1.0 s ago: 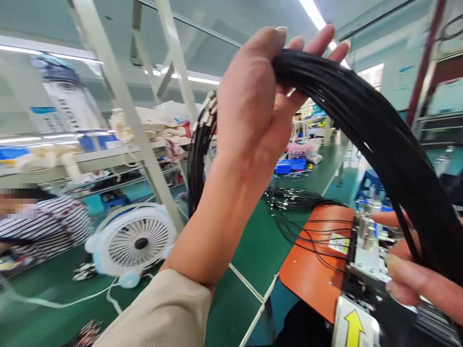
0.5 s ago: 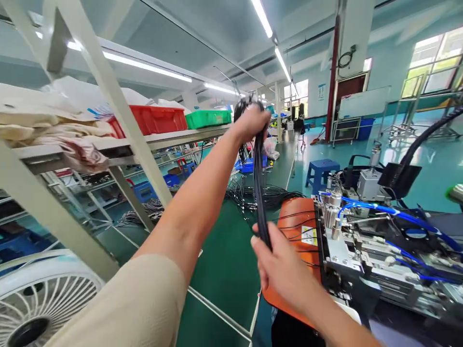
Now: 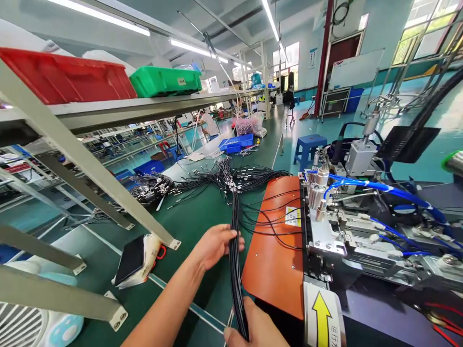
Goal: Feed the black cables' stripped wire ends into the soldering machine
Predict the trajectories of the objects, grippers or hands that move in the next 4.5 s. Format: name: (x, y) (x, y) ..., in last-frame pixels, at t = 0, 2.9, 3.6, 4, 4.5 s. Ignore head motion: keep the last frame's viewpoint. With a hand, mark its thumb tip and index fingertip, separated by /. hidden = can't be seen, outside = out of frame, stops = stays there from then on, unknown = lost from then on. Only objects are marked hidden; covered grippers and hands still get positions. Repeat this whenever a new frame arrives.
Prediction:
bundle of black cables: (234, 246) (229, 220) stops
left hand: (241, 232)/(238, 233) (224, 192)/(227, 196) (225, 193)/(229, 196) (223, 193)/(224, 190) unknown
right hand: (231, 337)/(230, 316) (222, 192)/(224, 191) (219, 195)/(222, 195) (219, 190)/(223, 190) (222, 193)/(224, 191)

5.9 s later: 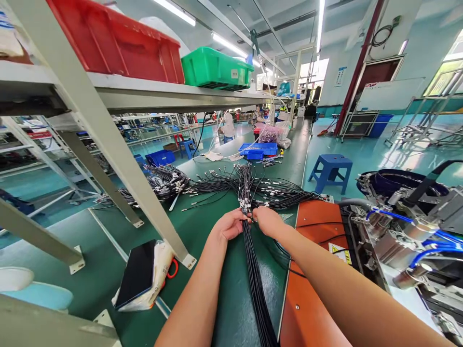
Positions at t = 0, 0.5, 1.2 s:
right hand: (250, 222)/(252, 219) (244, 216)/(249, 216) (247, 213)/(250, 215)

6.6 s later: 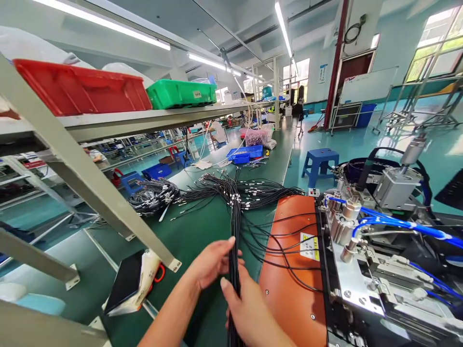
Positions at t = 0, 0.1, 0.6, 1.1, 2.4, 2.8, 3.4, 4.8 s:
bundle of black cables: (234, 260) (235, 262) (237, 263) (243, 265) (246, 246) stops
left hand: (236, 237)/(236, 246) (241, 253)/(240, 256) (240, 280)/(246, 276) (249, 289)/(256, 282) unknown
right hand: (225, 281)/(225, 269) (231, 280)/(228, 275) (239, 258)/(243, 270) (241, 255)/(250, 268) unknown

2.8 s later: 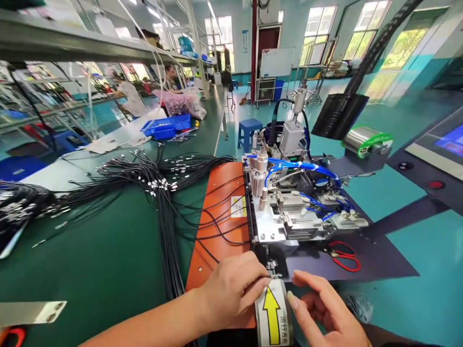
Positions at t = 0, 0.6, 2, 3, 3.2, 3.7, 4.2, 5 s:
left hand: (265, 281)/(267, 284) (261, 271)/(262, 279) (263, 279)/(265, 286) stops

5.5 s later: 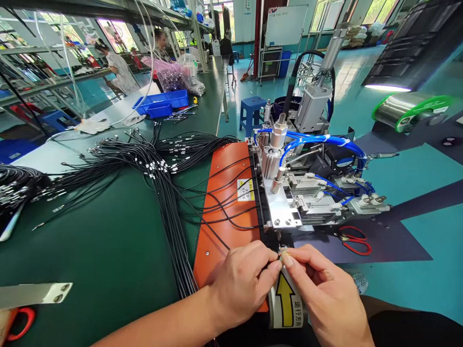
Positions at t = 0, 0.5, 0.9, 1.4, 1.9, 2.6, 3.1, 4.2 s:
left hand: (278, 267)/(279, 270) (283, 270)/(287, 269) (283, 270)/(287, 270) (275, 265)/(286, 259) (264, 257)/(282, 251) (264, 256)/(279, 251) (264, 256)/(277, 253) (267, 258)/(277, 253)
right hand: (284, 261)/(278, 255) (298, 266)/(291, 255) (298, 256)/(288, 255) (296, 250)/(289, 251) (292, 242)/(287, 246) (293, 243)/(289, 249) (292, 243)/(289, 251) (293, 251)/(291, 255)

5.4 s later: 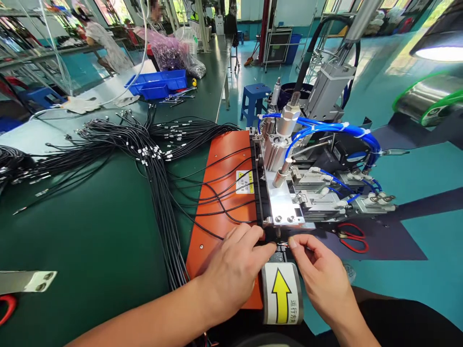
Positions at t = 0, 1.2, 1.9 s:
bundle of black cables: (164, 212) (164, 212) (169, 240)
left hand: (264, 253)/(274, 249) (218, 282)/(220, 287) (153, 237)/(180, 233)

